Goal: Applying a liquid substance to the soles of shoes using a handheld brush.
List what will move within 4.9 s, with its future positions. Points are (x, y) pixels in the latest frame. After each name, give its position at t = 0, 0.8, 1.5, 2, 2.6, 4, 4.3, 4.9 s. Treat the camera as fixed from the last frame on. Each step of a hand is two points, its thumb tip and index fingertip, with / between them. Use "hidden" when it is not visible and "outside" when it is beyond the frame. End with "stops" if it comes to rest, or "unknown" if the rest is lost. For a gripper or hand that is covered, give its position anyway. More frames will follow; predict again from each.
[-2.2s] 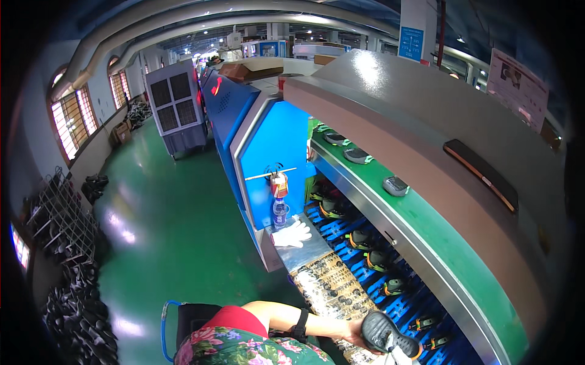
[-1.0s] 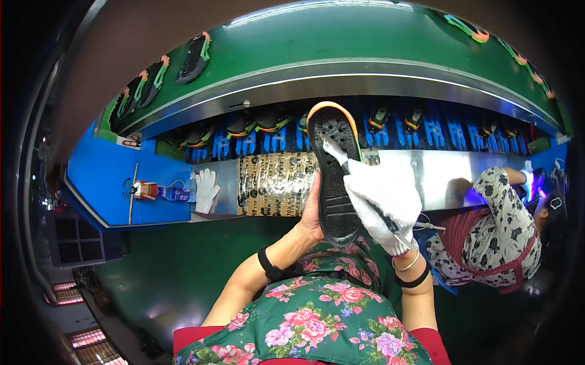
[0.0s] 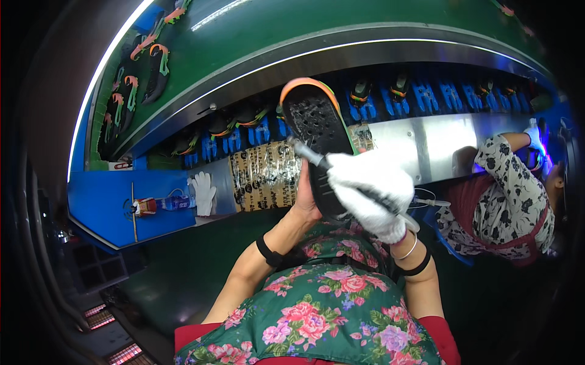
black shoe sole with orange and green trim: (320, 146) (319, 129) (325, 128) (340, 133) (367, 140) (384, 207) (321, 149) hidden
glue brush with feed tube: (324, 162) (342, 179) (338, 215) (351, 201) (338, 221) (398, 120) (462, 107) (397, 168)
left hand: (299, 150)/(347, 148) (292, 134)/(347, 120) (289, 124)/(358, 113) (294, 122)/(361, 123) (327, 125)/(353, 131) (371, 176)/(398, 194) (261, 150)/(339, 145) (180, 70)/(192, 64)
right hand: (341, 186)/(336, 173) (353, 209)/(349, 196) (354, 226)/(352, 217) (362, 225)/(359, 217) (356, 237)/(348, 232) (414, 137)/(408, 121) (478, 123)/(472, 104) (403, 171)/(404, 163)

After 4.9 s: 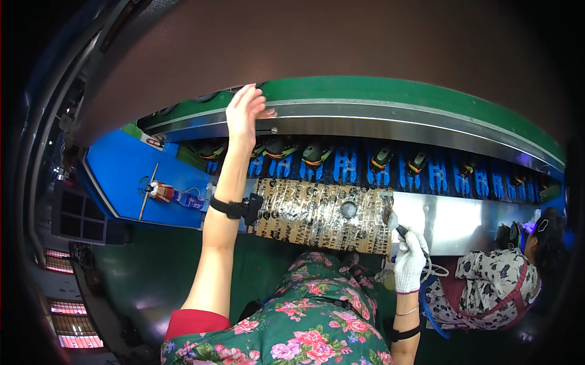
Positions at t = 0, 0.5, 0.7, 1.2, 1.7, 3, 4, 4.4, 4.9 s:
glue brush with feed tube: (402, 232) (389, 236) (389, 238) (390, 239) (414, 252) (410, 229) (400, 212) (387, 217) (394, 223)
black shoe sole with orange and green trim: hidden hidden hidden hidden hidden (359, 215) (373, 228) (366, 224) (358, 220)
left hand: (248, 87)/(256, 85) (267, 69)/(255, 57) (271, 72)/(259, 60) (327, 96)/(313, 79) (452, 70)/(449, 52) (351, 215)/(365, 215) (343, 208)/(383, 215) unknown
right hand: (408, 235)/(410, 228) (397, 242)/(397, 234) (397, 243)/(398, 235) (397, 245)/(399, 238) (414, 262)/(418, 254) (412, 241)/(417, 225) (389, 246)/(396, 228) (379, 252)/(386, 235) (386, 256)/(393, 240)

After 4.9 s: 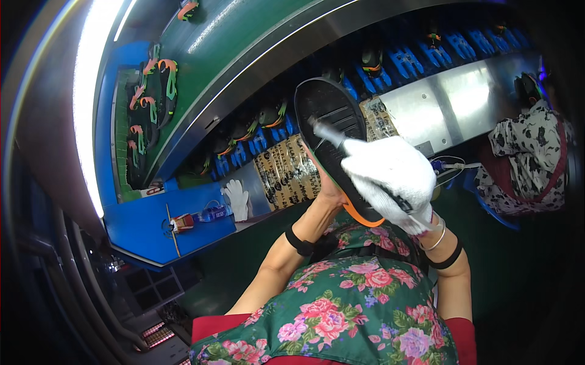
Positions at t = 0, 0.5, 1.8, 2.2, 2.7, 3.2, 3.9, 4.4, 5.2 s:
glue brush with feed tube: (342, 143) (333, 168) (351, 176) (356, 176) (365, 173) (372, 180) (388, 180) (391, 185) (391, 189)
black shoe sole with orange and green trim: (340, 151) (329, 140) (311, 117) (308, 112) (309, 109) (319, 108) (341, 108) (343, 110) (358, 109)
left hand: (304, 150)/(350, 131) (313, 152)/(362, 144) (292, 134)/(342, 120) (294, 122)/(341, 114) (306, 120)/(343, 113) (316, 121)/(353, 116) (334, 119)/(374, 117) (322, 122)/(377, 123) (348, 113)/(390, 122)
right hand: (359, 183)/(347, 165) (353, 198)/(340, 188) (368, 203)/(359, 192) (376, 201)/(368, 187) (382, 200)/(377, 188) (386, 211)/(377, 200) (400, 205)/(399, 194) (402, 207)/(402, 197) (402, 224)/(393, 213)

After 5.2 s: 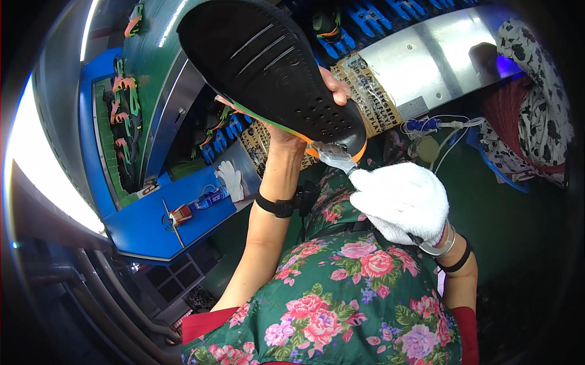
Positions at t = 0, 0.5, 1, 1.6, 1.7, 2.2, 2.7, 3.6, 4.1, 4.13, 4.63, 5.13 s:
glue brush with feed tube: (349, 168) (365, 159) (359, 160) (345, 200) (354, 168) (358, 182) (356, 134) (304, 90) (317, 105) (319, 96) (298, 140) (314, 122)
black shoe sole with orange and green trim: (274, 82) (285, 80) (307, 89) (360, 95) (368, 103) (356, 106) (350, 114) (346, 104) (326, 98) (325, 100) (289, 75) (276, 76)
left hand: (260, 92)/(327, 85) (254, 91)/(331, 82) (254, 83)/(340, 87) (292, 63)/(369, 76) (320, 63)/(373, 83) (317, 68)/(373, 96) (342, 123)/(365, 119) (311, 118)/(355, 103) (293, 109)/(344, 89) (290, 108)/(343, 85) (258, 92)/(328, 61) (250, 87)/(307, 48)
right hand: (370, 208)/(350, 199) (379, 191)/(372, 185) (379, 189)/(374, 179) (373, 221)/(358, 212) (373, 207)/(359, 199) (378, 184)/(371, 173) (374, 144)/(366, 140) (340, 139)/(304, 124) (342, 145)/(321, 127) (344, 139)/(324, 119) (332, 164)/(309, 152) (337, 166)/(319, 157)

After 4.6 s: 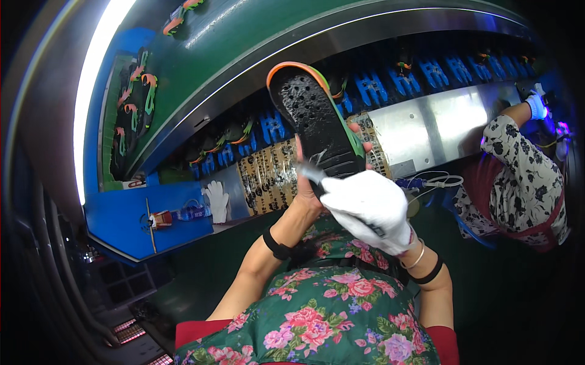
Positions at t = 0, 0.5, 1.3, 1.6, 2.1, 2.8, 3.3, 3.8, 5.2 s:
glue brush with feed tube: (323, 181) (335, 170) (332, 210) (331, 204) (330, 200) (334, 192) (362, 213) (374, 192) (341, 182)
black shoe sole with orange and green trim: (320, 128) (307, 124) (326, 123) (348, 134) (350, 137) (334, 144) (288, 130) (242, 150) (165, 108)
left hand: (291, 133)/(352, 126) (283, 126)/(337, 109) (288, 120)/(347, 111) (310, 126)/(355, 126) (317, 134)/(343, 138) (306, 139)/(346, 138) (254, 134)/(307, 121) (215, 167)/(256, 143) (158, 103)/(136, 93)
right hand: (342, 204)/(332, 192) (344, 206)/(336, 196) (349, 224)/(340, 220) (347, 236)/(332, 225) (345, 224)/(338, 217) (349, 217)/(335, 207) (376, 220)/(373, 210) (388, 196)/(387, 187) (350, 184)/(349, 175)

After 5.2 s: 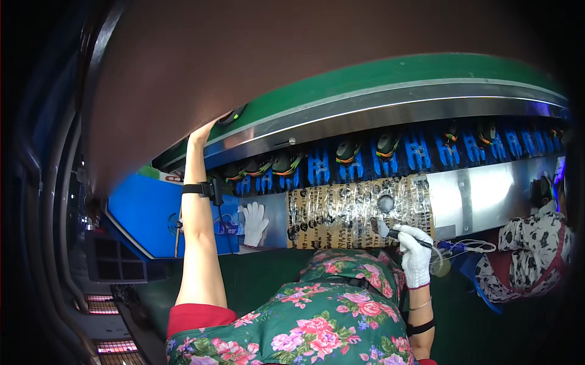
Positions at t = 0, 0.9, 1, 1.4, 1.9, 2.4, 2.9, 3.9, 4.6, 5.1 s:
glue brush with feed tube: (393, 234) (392, 234) (399, 236) (413, 230) (455, 203) (463, 197) (460, 192) (407, 212) (370, 188) (371, 157)
black shoe sole with orange and green trim: hidden hidden hidden hidden hidden (486, 37) (418, 37) (335, 79) (356, 197) (365, 202)
black shoe sole with orange and green trim: hidden hidden hidden hidden hidden (519, 47) (468, 46) (382, 63) stops
left hand: (228, 107)/(205, 88) (233, 68)/(241, 57) (257, 67)/(263, 45) (374, 50)/(368, 31) (499, 36)/(493, 10) (514, 49)/(504, 41) (434, 65)/(427, 58) (323, 76)/(319, 84) (345, 203)/(371, 196) (331, 186)/(375, 181)
right hand: (401, 237)/(401, 228) (401, 237)/(402, 230) (404, 238)/(404, 231) (420, 234)/(418, 228) (459, 209)/(458, 203) (464, 204)/(463, 199) (463, 197)/(462, 191) (416, 213)/(416, 205) (381, 201)/(381, 185) (368, 205)/(367, 187)

